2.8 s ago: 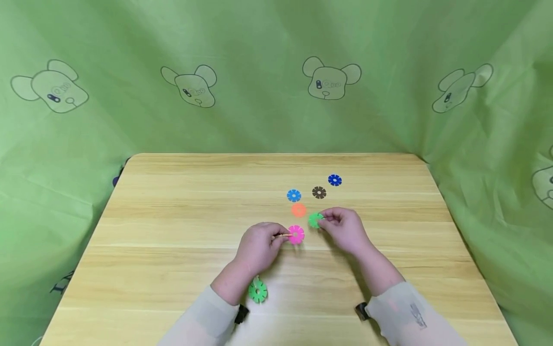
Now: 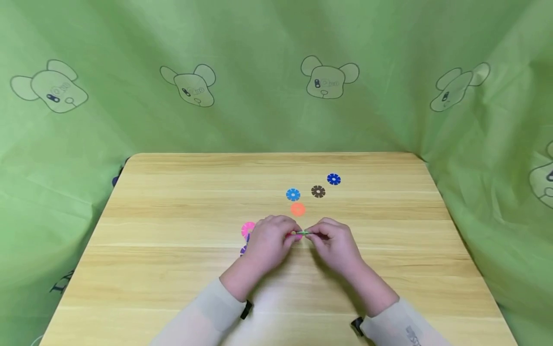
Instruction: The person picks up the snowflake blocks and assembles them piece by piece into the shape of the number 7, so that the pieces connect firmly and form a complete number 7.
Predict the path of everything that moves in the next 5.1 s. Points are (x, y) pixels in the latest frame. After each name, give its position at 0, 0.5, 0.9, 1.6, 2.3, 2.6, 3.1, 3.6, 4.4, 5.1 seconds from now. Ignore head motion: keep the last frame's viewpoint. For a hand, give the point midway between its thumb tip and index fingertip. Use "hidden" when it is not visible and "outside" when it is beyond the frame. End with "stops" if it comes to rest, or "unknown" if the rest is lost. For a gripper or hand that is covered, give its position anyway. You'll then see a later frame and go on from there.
multicolored snowflake block assembly: (249, 232) (244, 232) (244, 232) (241, 232) (240, 233) (240, 234) (239, 233) (238, 233) stops
green snowflake block: (304, 233) (301, 236) (301, 236) (297, 237) (296, 235) (295, 235) (295, 234) (294, 232) (290, 228) (290, 227)
dark blue snowflake block: (334, 179) (334, 179) (334, 179) (334, 178) (335, 179) (337, 181) (339, 186) (333, 192) (310, 216) (303, 224)
left hand: (314, 233) (310, 236) (310, 235) (305, 234) (304, 234) (304, 234) (304, 233) (302, 230) (298, 226) (298, 225)
right hand: (320, 234) (325, 226) (351, 187) (349, 176) (348, 178) (349, 181) (354, 183) (349, 189) (327, 212) (319, 220)

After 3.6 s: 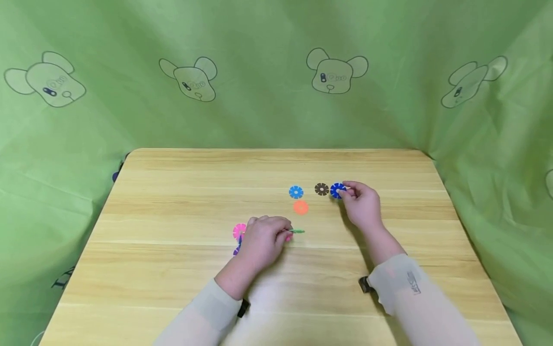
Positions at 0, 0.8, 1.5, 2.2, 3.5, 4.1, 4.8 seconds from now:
dark blue snowflake block: (338, 190) (314, 216) (307, 225) (305, 227) (300, 227) stops
right hand: (354, 188) (331, 211) (323, 220) (321, 221) (327, 209) (341, 188) (337, 186)

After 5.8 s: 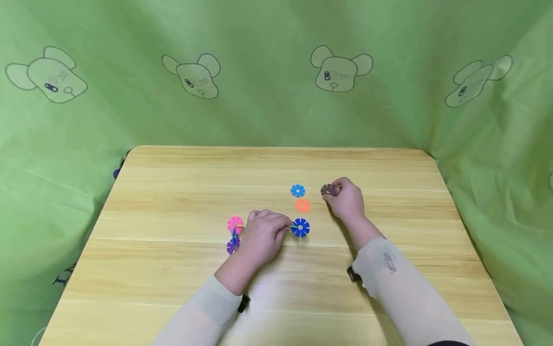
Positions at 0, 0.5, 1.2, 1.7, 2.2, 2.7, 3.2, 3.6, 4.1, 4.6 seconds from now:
multicolored snowflake block assembly: (236, 226) (235, 224) (233, 226) (233, 226) (232, 228) (232, 230) (229, 222) (222, 221) stops
dark blue snowflake block: (300, 228) (299, 226) (297, 225) (297, 225) (298, 227) (297, 229) (297, 225) (291, 231) (287, 233) (286, 233)
brown snowflake block: (328, 191) (328, 196) (314, 221) (310, 224) (310, 227) (309, 228) (306, 225) (301, 228) (297, 229) (296, 230)
right hand: (342, 190) (344, 194) (331, 219) (328, 223) (328, 227) (323, 228) (322, 227) (320, 220) (323, 197) (317, 203)

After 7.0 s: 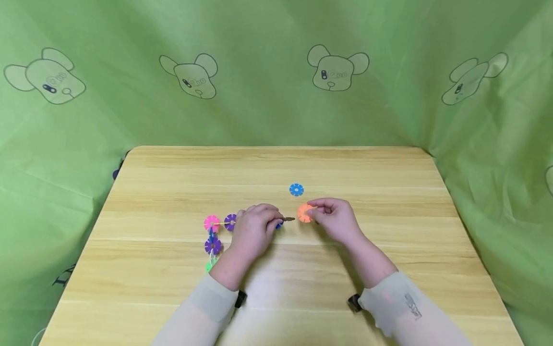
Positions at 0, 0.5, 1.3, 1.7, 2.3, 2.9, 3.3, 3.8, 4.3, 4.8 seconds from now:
orange snowflake block: (305, 213) (304, 217) (300, 217) (301, 218) (300, 220) (298, 222) (299, 225) (296, 225) stops
right hand: (321, 208) (320, 211) (317, 214) (317, 215) (316, 218) (321, 203) (320, 186) (312, 186) (311, 188) (316, 191)

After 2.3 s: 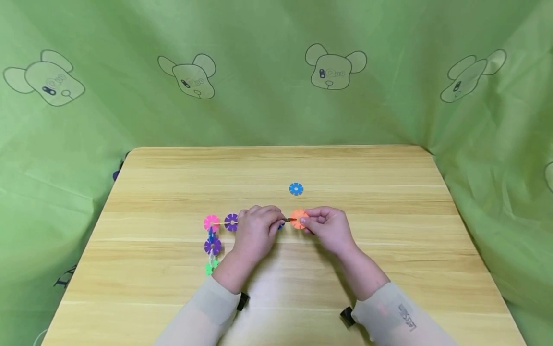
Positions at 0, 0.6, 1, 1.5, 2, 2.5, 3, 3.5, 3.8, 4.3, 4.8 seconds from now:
light blue snowflake block: (296, 188) (296, 188) (296, 188) (296, 188) (297, 189) (299, 193) (302, 202) (304, 203) (306, 209) stops
right hand: (315, 217) (321, 202) (320, 185) (311, 185) (310, 187) (315, 190) (319, 197) (322, 203) (325, 208) (323, 214) (323, 215)

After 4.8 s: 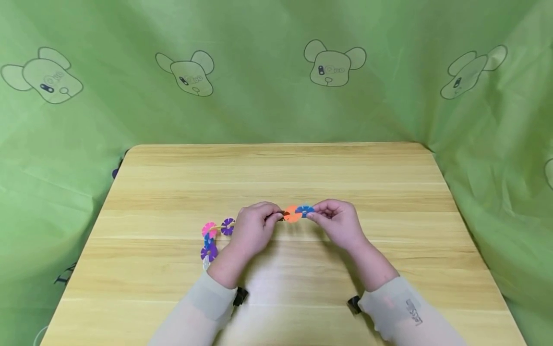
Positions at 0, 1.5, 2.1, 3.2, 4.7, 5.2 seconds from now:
multicolored snowflake block assembly: (210, 231) (242, 206) (246, 195) (253, 195) (274, 213) (283, 216)
green snowflake block: hidden (276, 212) (286, 203) (290, 214) (288, 249) (289, 251)
dark blue snowflake block: hidden (288, 213) (297, 207) hidden (290, 260) (288, 266)
brown snowflake block: (283, 213) (301, 215) (310, 210) hidden hidden (294, 282)
orange snowflake block: (292, 214) hidden hidden hidden (300, 287) (295, 292)
light blue snowflake block: (305, 210) hidden hidden hidden (307, 302) (298, 311)
left hand: (296, 212) (264, 208) (237, 219) (236, 214) (271, 196) (281, 195)
right hand: (323, 213) (316, 215) (326, 211) (307, 214) (308, 255) (307, 258)

